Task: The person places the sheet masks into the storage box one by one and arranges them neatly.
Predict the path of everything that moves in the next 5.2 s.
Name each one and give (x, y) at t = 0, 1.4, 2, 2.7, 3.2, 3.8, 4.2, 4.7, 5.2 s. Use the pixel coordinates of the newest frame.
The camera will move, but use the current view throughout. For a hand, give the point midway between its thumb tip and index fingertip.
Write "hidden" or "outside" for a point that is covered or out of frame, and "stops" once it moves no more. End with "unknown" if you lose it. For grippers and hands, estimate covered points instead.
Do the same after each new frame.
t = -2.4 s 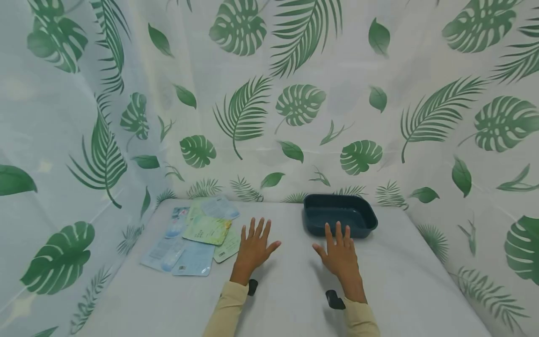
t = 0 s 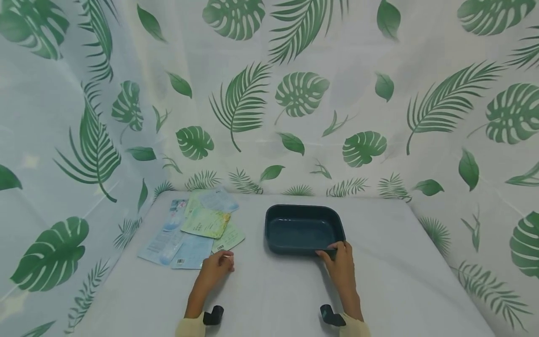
green and yellow floral sheet mask packet: (205, 223) (209, 224) (216, 224) (247, 212) (276, 226) (296, 233) (305, 237) (308, 237) (309, 238)
left hand: (240, 255) (201, 227) (210, 225) (244, 210) (275, 218) (294, 233) (302, 245) (302, 237) (299, 239)
right hand: (333, 249) (346, 247) stops

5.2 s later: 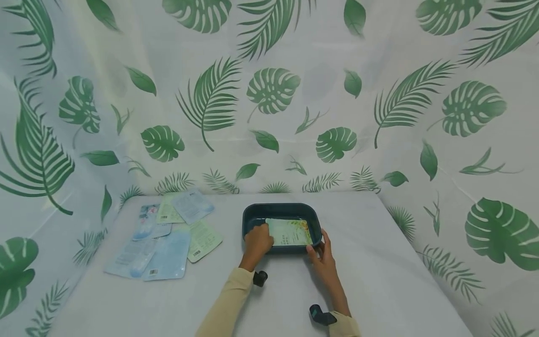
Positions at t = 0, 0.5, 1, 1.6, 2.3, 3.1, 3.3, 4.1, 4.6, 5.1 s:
left hand: (278, 234) (277, 234) (278, 233) (278, 232) (278, 229) (279, 229) (280, 229) (190, 236) (139, 257) (137, 258)

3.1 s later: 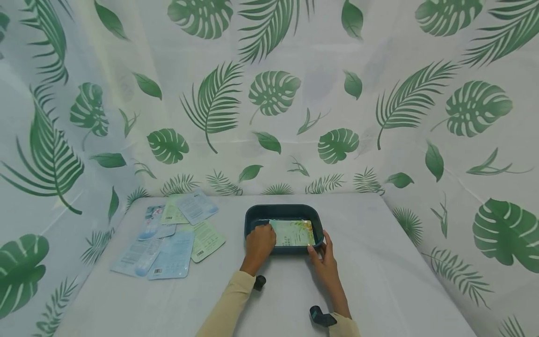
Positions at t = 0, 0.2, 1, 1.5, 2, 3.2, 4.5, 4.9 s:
pale blue sheet mask packet: (137, 256) (137, 256) (137, 256) (139, 255) (136, 258) (118, 262) (127, 255) (149, 247)
left hand: (281, 230) (281, 230) (193, 236) (144, 256) (143, 257) (98, 271) (124, 259) (147, 249)

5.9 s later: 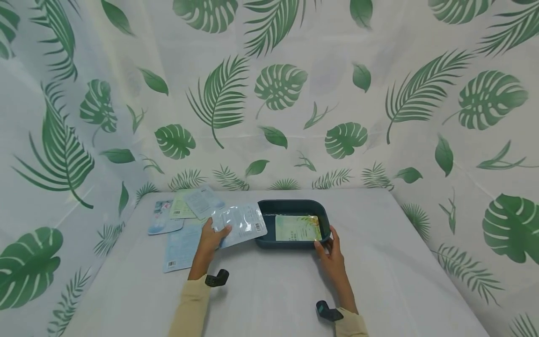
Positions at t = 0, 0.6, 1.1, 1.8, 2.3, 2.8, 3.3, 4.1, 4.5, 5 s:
pale blue sheet mask packet: (239, 224) (258, 222) (269, 221) (278, 224) (281, 225) (281, 226) (292, 227) (296, 227) stops
left hand: (236, 220) (256, 215) (265, 210) (282, 223) (283, 226) (283, 227) (283, 231) (286, 227) stops

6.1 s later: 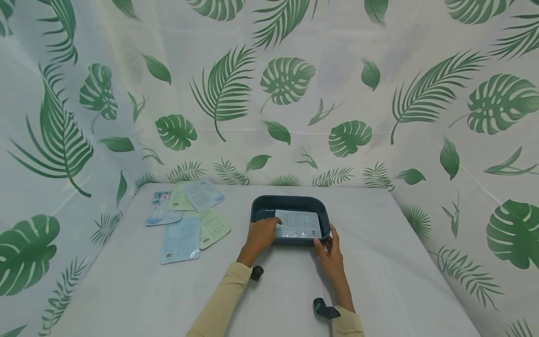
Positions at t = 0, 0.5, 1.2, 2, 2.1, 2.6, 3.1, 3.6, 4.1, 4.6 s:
left hand: (287, 224) (287, 225) (288, 227) (264, 219) (254, 219) (231, 229) (218, 220) (213, 220) (208, 217) (204, 212)

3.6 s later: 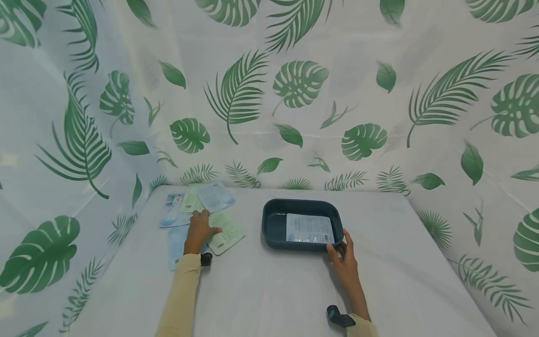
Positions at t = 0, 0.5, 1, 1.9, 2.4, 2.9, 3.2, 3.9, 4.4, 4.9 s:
pale green sheet mask packet: (223, 232) (226, 232) (225, 220) (220, 216) (222, 212) (235, 211) (254, 211) (289, 214) (298, 224) (309, 229)
left hand: (225, 222) (220, 219) (216, 214) (211, 211) (216, 212) (235, 211) (253, 208) (282, 205) (298, 216) (299, 224)

